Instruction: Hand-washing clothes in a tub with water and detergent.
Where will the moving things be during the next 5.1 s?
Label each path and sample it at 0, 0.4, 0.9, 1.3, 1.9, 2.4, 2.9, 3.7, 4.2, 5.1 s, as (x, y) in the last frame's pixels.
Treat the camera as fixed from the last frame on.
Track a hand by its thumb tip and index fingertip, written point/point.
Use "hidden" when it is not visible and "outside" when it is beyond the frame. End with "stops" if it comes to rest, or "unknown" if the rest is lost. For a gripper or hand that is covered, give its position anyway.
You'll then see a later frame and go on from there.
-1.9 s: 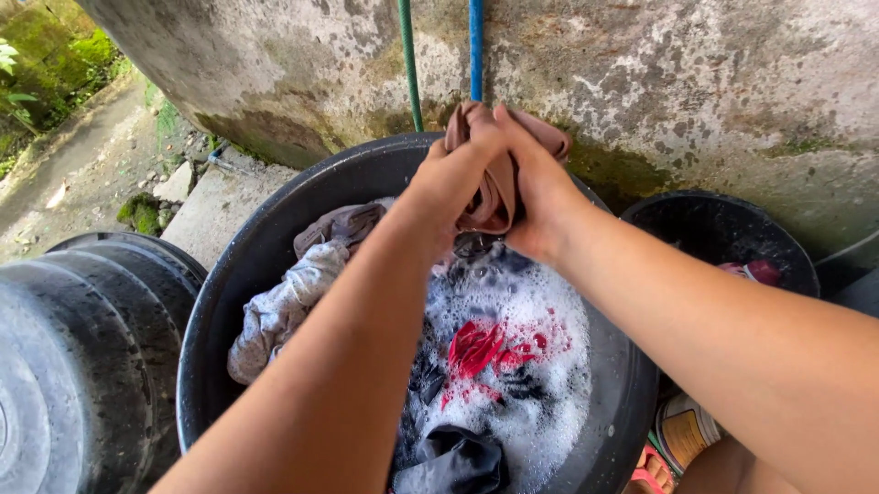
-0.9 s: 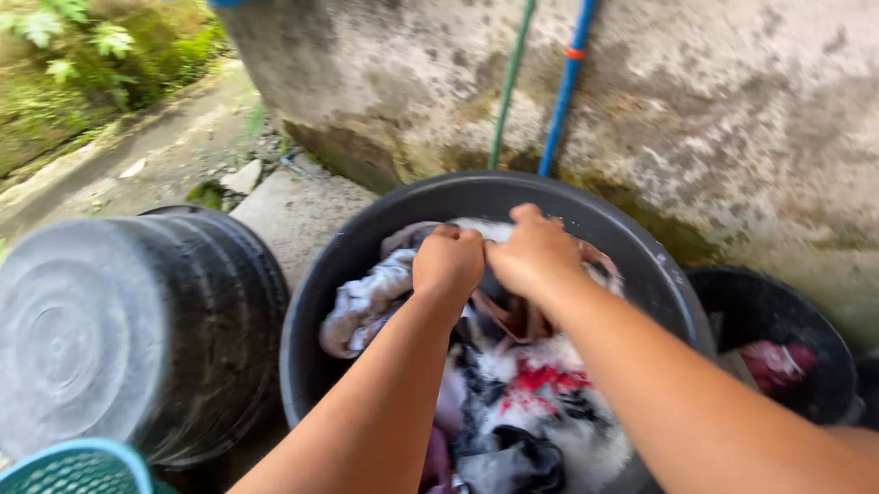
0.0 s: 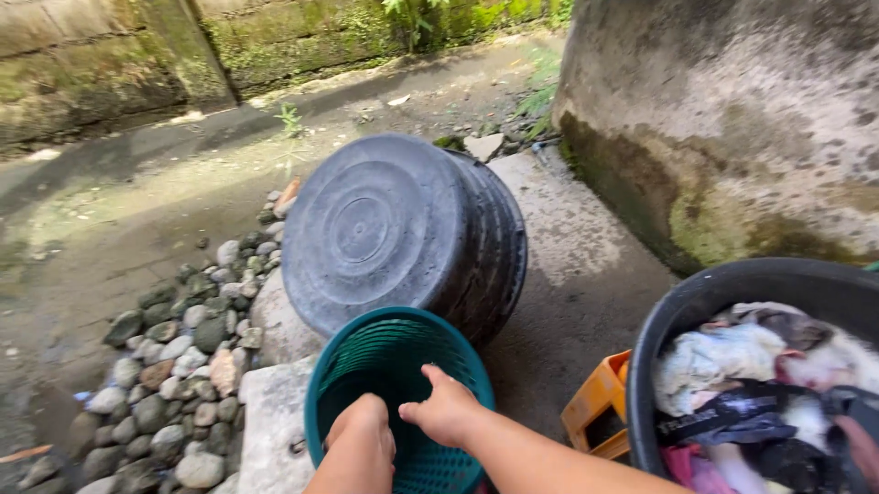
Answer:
teal plastic laundry basket: (398, 405) (444, 428) (549, 268) outside outside outside outside outside outside outside
left hand: (371, 410)/(372, 422) (356, 434)/(345, 437) (437, 278)/(408, 278) outside outside outside outside outside outside outside
right hand: (409, 406)/(431, 369) (408, 440)/(426, 400) (739, 238)/(762, 220) outside outside outside outside outside outside outside

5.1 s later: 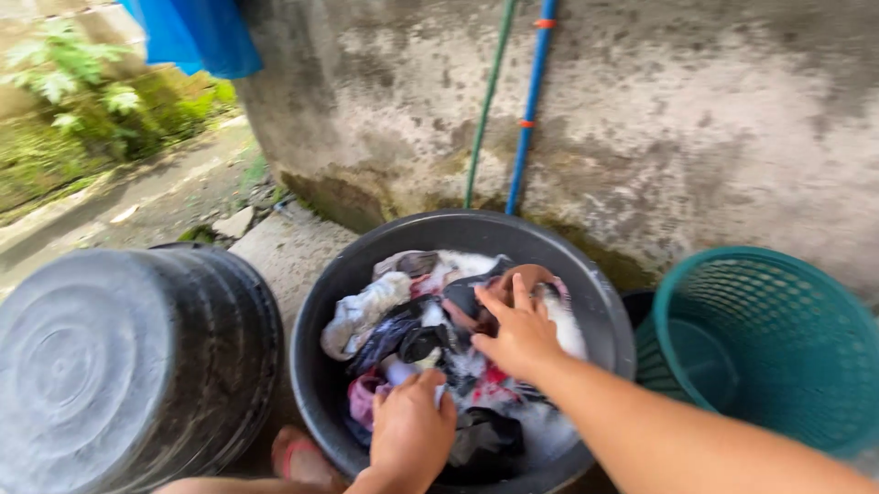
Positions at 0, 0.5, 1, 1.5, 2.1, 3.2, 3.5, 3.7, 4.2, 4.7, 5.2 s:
pinkish-brown bra: (515, 288) (500, 330) (480, 302) (433, 316) (474, 221) (482, 353) (467, 340) (458, 273) (512, 313) (505, 191) (493, 208)
black bra: (474, 291) (474, 291) (474, 291) (483, 305) (543, 222) (525, 344) (513, 307) (523, 250) (528, 222) (532, 202) (519, 187)
left hand: (446, 395)/(439, 377) (474, 326)/(472, 292) (487, 302)/(469, 290) (438, 318)/(424, 306) (445, 175)/(430, 194) (483, 286)/(491, 299) (488, 261)/(491, 263) (512, 204)/(522, 199) (489, 194)/(501, 178) (536, 177)/(532, 190) (516, 173)/(490, 163)
right hand: (480, 351)/(487, 294) (499, 318)/(499, 318) (530, 258)/(525, 261) (468, 353)/(494, 304) (527, 182)/(528, 190) (518, 293)/(497, 298) (549, 321)/(546, 292) (522, 294)/(534, 242) (522, 237)/(519, 227) (534, 164)/(512, 175) (560, 133)/(506, 170)

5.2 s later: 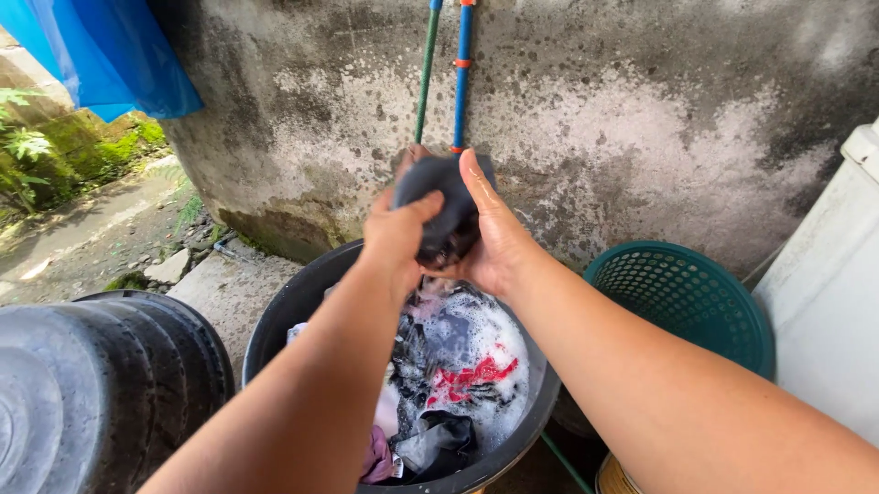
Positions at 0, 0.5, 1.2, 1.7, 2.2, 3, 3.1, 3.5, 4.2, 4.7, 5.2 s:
pinkish-brown bra: (426, 226) (436, 273) (445, 317) (441, 301) (430, 226) (449, 347) (450, 344) hidden hidden hidden hidden
black bra: (442, 206) (459, 212) (462, 354) (452, 323) (448, 260) (460, 384) (457, 389) (458, 355) (462, 246) (457, 367) (452, 369)
left hand: (440, 195)/(418, 187) (447, 201)/(424, 214) (455, 395)/(417, 333) (399, 362)/(405, 335) (396, 278)/(394, 252) (456, 449)/(418, 394) (452, 446)/(428, 406) (443, 337)/(422, 338) (460, 215)/(459, 228) (457, 361)/(440, 324) (450, 358)/(437, 357)
right hand: (469, 159)/(431, 192) (474, 199)/(470, 228) (455, 350)/(460, 317) (455, 342)/(464, 312) (451, 254)/(447, 252) (472, 415)/(472, 370) (473, 417)/(470, 369) (445, 329)/(462, 327) (468, 185)/(465, 221) (475, 351)/(482, 308) (469, 365)/(471, 346)

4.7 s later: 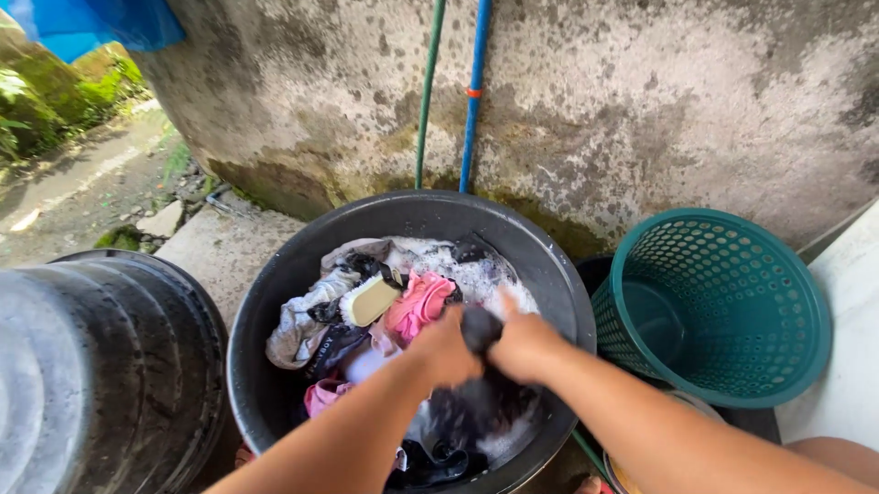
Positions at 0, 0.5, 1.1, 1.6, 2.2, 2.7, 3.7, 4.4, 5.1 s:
pinkish-brown bra: hidden hidden (500, 280) (404, 351) (459, 367) (445, 308) (480, 331) (462, 330) (440, 355)
black bra: (477, 364) (469, 357) (461, 274) (456, 289) (466, 337) (504, 372) (481, 239) (472, 246) (480, 302)
left hand: (477, 359)/(457, 312) (467, 347)/(452, 343) (446, 221)/(420, 229) (407, 213)/(445, 233) (412, 274)/(420, 288) (436, 212)/(437, 233) (472, 193)/(466, 213) (450, 216)/(431, 232) (449, 280)/(440, 272)
right hand: (498, 346)/(506, 293) (488, 354)/(490, 331) (503, 233)/(479, 253) (513, 257)/(501, 281) (468, 338)/(460, 332) (441, 416)/(454, 382) (488, 153)/(460, 181) (489, 192)/(449, 222) (482, 275)/(504, 260)

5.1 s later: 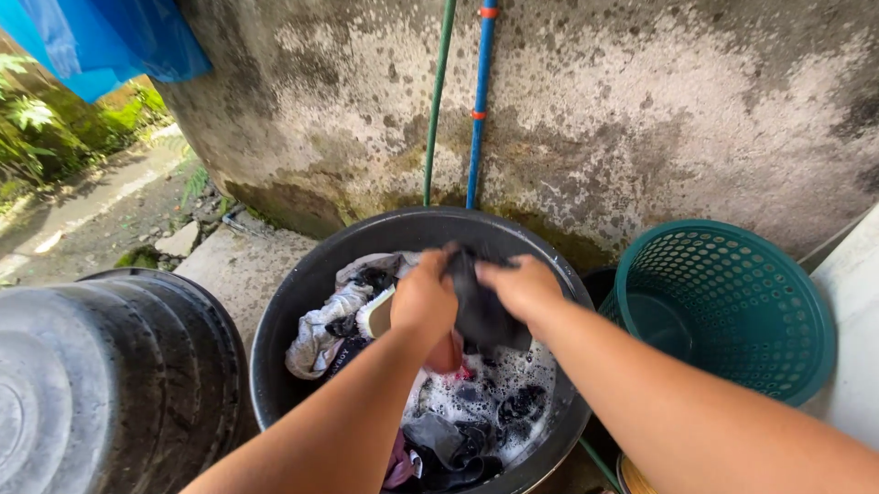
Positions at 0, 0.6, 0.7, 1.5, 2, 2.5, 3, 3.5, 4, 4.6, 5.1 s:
pinkish-brown bra: (445, 350) hidden hidden hidden (528, 215) (481, 243) (473, 288) (473, 282) (494, 326) (444, 328) (455, 169)
black bra: (481, 299) (475, 364) (470, 348) (439, 231) (498, 197) (475, 219) (489, 297) (480, 348) (473, 285) (452, 302) (463, 152)
left hand: (452, 279)/(443, 272) (459, 348)/(457, 326) (455, 340)/(450, 319) (449, 198)/(460, 207) (482, 100)/(501, 119) (445, 132)/(439, 144) (474, 264)/(458, 256) (472, 350)/(462, 311) (458, 285)/(460, 271) (421, 279)/(409, 273) (442, 110)/(484, 156)
right hand: (482, 274)/(503, 261) (491, 364)/(493, 362) (484, 350)/(494, 333) (475, 256)/(455, 241) (561, 115)/(502, 143) (466, 115)/(447, 150) (477, 254)/(482, 254) (488, 343)/(487, 333) (473, 295)/(471, 259) (448, 316)/(452, 300) (452, 116)/(435, 87)

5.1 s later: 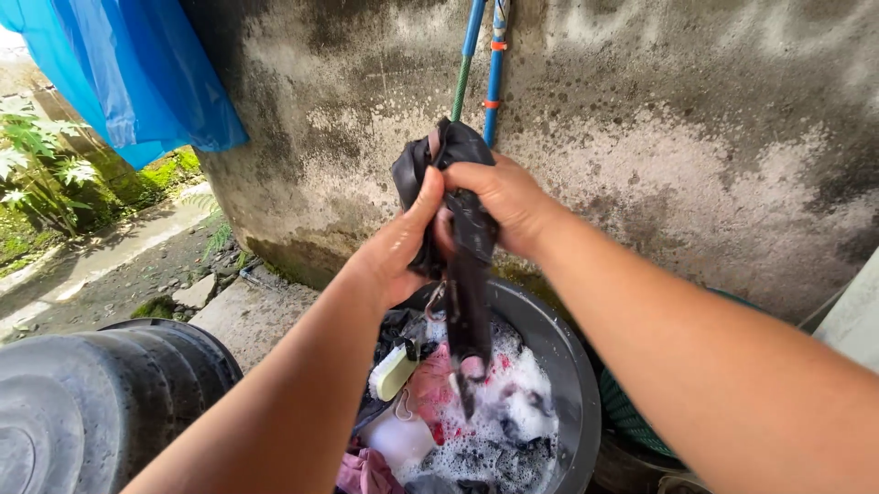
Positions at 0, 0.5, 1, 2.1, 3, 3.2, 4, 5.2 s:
pinkish-brown bra: (444, 226) (445, 253) (450, 254) hidden (422, 111) (398, 102) (305, 181) (435, 330)
black bra: (450, 213) (452, 239) (461, 254) (477, 402) (474, 48) (468, 40) (372, 125) (461, 254)
left hand: (433, 179)/(470, 216) (473, 220)/(488, 231) (475, 235)/(448, 256) (462, 404)/(453, 385) outside outside (327, 95)/(319, 78) (435, 225)/(450, 245)
right hand: (441, 184)/(429, 161) (472, 164)/(437, 192) (486, 229)/(477, 269) (486, 416)/(487, 398) (453, 243)/(434, 260) (444, 245)/(428, 256) (528, 215)/(519, 224) (477, 222)/(440, 257)

